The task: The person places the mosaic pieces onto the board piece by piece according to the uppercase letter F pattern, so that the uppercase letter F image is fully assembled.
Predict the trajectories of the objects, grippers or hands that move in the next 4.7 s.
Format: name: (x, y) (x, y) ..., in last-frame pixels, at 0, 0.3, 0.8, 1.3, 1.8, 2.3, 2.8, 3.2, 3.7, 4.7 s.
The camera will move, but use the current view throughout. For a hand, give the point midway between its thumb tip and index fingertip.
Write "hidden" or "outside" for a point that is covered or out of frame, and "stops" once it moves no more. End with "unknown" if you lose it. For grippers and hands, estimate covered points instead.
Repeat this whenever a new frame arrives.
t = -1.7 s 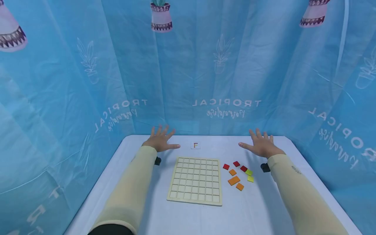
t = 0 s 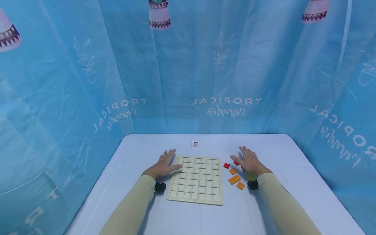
red square mosaic tile: (227, 166) (227, 166) (227, 166) (226, 165) (226, 163) (219, 159) (208, 160) (201, 160) (195, 163) (191, 165)
right hand: (231, 152) (228, 155) (222, 163) (221, 165) (221, 163) (213, 160) (203, 160) (196, 161) (189, 162) (186, 164)

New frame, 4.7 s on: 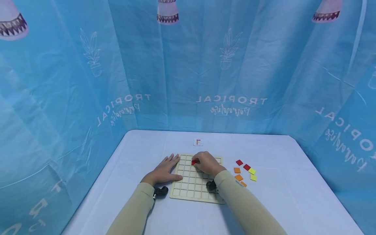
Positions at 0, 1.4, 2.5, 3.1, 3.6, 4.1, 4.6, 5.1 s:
red square mosaic tile: (239, 163) hidden (238, 161) (239, 161) (239, 161) (235, 160) (229, 158) (221, 159)
right hand: (189, 162) (221, 151) (233, 162) (234, 162) (233, 161) (230, 160) (225, 158) (217, 159)

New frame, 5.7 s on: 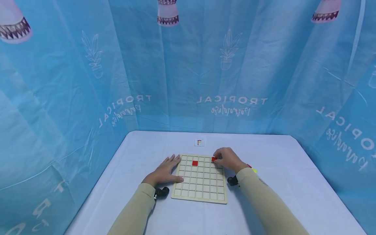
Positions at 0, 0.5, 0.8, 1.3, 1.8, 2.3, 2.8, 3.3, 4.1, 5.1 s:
red square mosaic tile: (214, 159) (207, 161) (204, 161) (201, 163) stops
right hand: (209, 160) (202, 160) (199, 161) (197, 162) (196, 163) (201, 160) (220, 156) (235, 159) (242, 166) (239, 161)

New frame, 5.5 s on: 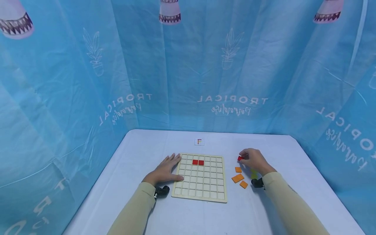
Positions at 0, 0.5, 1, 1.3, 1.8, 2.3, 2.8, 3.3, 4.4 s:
red square mosaic tile: (240, 159) (232, 158) (225, 159) (220, 159) (213, 160) (210, 161) (207, 162) stops
right hand: (234, 158) (227, 158) (220, 158) (215, 158) (208, 159) (204, 160) (202, 161) (202, 162) (206, 159)

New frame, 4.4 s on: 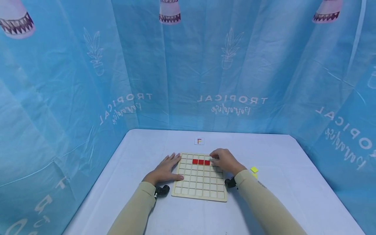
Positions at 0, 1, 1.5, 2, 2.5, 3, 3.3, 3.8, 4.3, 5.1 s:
orange square mosaic tile: (238, 169) (238, 169) (238, 169) (238, 169) (237, 168) (233, 165) (228, 163) (219, 162) (207, 163) (195, 166)
right hand: (206, 158) (231, 157) (240, 160) (233, 166) (231, 168) (227, 164) (222, 162) (213, 160) (202, 161) (189, 165)

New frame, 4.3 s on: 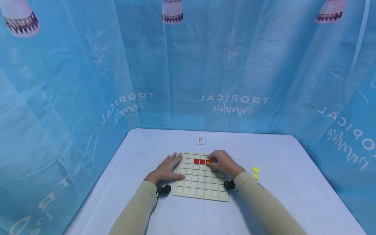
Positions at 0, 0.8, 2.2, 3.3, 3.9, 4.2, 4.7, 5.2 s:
orange square mosaic tile: (209, 163) (196, 166) stops
orange square mosaic tile: (237, 179) (237, 179) (237, 179) (236, 178) (232, 172) (230, 170) (223, 166) (213, 165)
right hand: (204, 161) (191, 165) (213, 163) (229, 178) (227, 171) (224, 168) (216, 165) (206, 164)

